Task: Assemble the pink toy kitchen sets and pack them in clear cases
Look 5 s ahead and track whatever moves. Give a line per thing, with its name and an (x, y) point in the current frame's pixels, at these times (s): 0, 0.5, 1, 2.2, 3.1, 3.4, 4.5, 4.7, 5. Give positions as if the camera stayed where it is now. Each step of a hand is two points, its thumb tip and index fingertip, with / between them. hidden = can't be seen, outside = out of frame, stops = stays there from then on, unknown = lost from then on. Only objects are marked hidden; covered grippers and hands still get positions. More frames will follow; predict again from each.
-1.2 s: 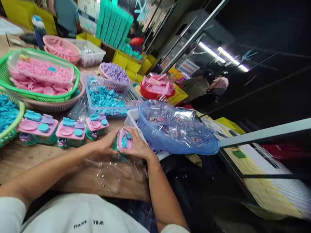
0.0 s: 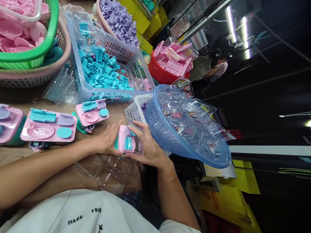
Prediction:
pink and teal toy kitchen set: (126, 140) (126, 140) (126, 141) (127, 142) (128, 142) (128, 142) (123, 114) (121, 115) (114, 113)
clear plastic case: (133, 140) (132, 139) (131, 141) (132, 141) (132, 141) (132, 142) (134, 117) (131, 119) (120, 113)
left hand: (123, 157)/(123, 122) (123, 155)/(127, 125) (123, 155)/(126, 129) (123, 155)/(126, 129) stops
right hand: (125, 154)/(128, 127) (124, 152)/(124, 128) (124, 155)/(126, 129) (125, 155)/(122, 127) (126, 155)/(123, 129) (127, 155)/(123, 129) (119, 129)/(141, 106) (118, 130)/(139, 112) (115, 114)/(133, 102)

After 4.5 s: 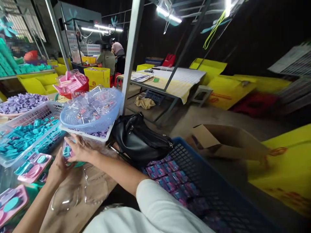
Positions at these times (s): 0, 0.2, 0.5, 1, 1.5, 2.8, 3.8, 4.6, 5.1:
pink and teal toy kitchen set: (68, 150) (67, 153) (63, 156) (63, 154) stops
pink and teal toy kitchen set: (34, 169) (34, 169) (34, 169) (44, 175) (51, 179) (55, 184) (58, 185) (60, 184) (62, 181)
clear plastic case: (69, 146) (69, 149) (60, 154) (58, 152) stops
clear plastic case: (66, 197) (66, 197) (66, 197) (66, 197) (65, 210) (52, 184) (53, 185) (56, 183) (61, 179)
right hand: (66, 162)/(64, 139) (65, 164)/(68, 142) (55, 159)/(61, 141) (100, 193)/(89, 179) (72, 216)/(65, 194) (64, 192)/(37, 179) (69, 190)/(41, 184) (70, 189)/(45, 182) (72, 188)/(52, 169)

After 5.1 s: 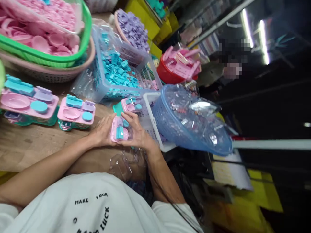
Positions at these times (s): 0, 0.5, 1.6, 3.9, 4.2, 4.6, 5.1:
pink and teal toy kitchen set: (120, 131) hidden (129, 126) stops
pink and teal toy kitchen set: (77, 113) (77, 113) (95, 141) (89, 119) stops
clear plastic case: (123, 130) (134, 121) stops
clear plastic case: (121, 166) (121, 166) (125, 174) (114, 165) stops
black leather handbag: (187, 172) (187, 172) (187, 172) (187, 172) (195, 187) (205, 192) (223, 213)
right hand: (118, 142)/(121, 113) (130, 155)/(132, 139) (114, 195)/(122, 159) unknown

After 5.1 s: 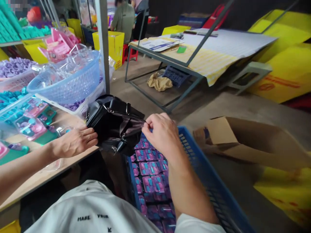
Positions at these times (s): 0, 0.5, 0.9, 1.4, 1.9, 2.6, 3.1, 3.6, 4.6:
black leather handbag: (116, 123) (109, 121) (110, 118) (116, 119) (113, 120) (116, 124) (116, 121) (122, 123) (117, 122)
left hand: (95, 144)/(91, 147) (100, 133)/(103, 131) (114, 116)/(112, 112) (125, 148)/(122, 151) (132, 156)/(128, 148) (125, 136)/(120, 139) (128, 118)/(122, 122) (125, 102)/(124, 103) (96, 127)/(94, 130)
right hand: (147, 124)/(147, 127) (108, 116)/(107, 120) (123, 123)/(122, 122) (128, 138)/(133, 143) (130, 130)/(129, 139) (127, 136)/(131, 144) (127, 133)/(134, 141) (125, 142)/(130, 146) unknown

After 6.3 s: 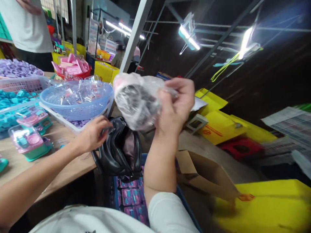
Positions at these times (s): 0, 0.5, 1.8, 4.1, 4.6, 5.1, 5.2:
black leather handbag: (119, 150) (114, 138) stops
translucent plastic bag with pink and dark contents: (140, 100) outside outside outside outside outside outside
left hand: (109, 133)/(113, 126) outside outside unknown
right hand: (152, 94)/(152, 90) outside outside outside outside outside outside

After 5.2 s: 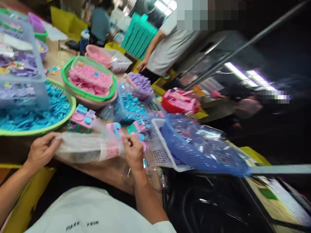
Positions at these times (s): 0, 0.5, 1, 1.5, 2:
translucent plastic bag with pink and dark contents: (90, 146) (77, 152) (86, 158) (77, 161) (80, 161)
left hand: (65, 143)/(66, 143) (61, 136)/(72, 136) (81, 173)/(85, 157) (58, 174)/(56, 173) (75, 167)/(73, 152)
right hand: (119, 138)/(116, 142) (90, 151)/(85, 151) (89, 176)/(78, 150) (88, 167)/(88, 156) (89, 167)/(89, 160)

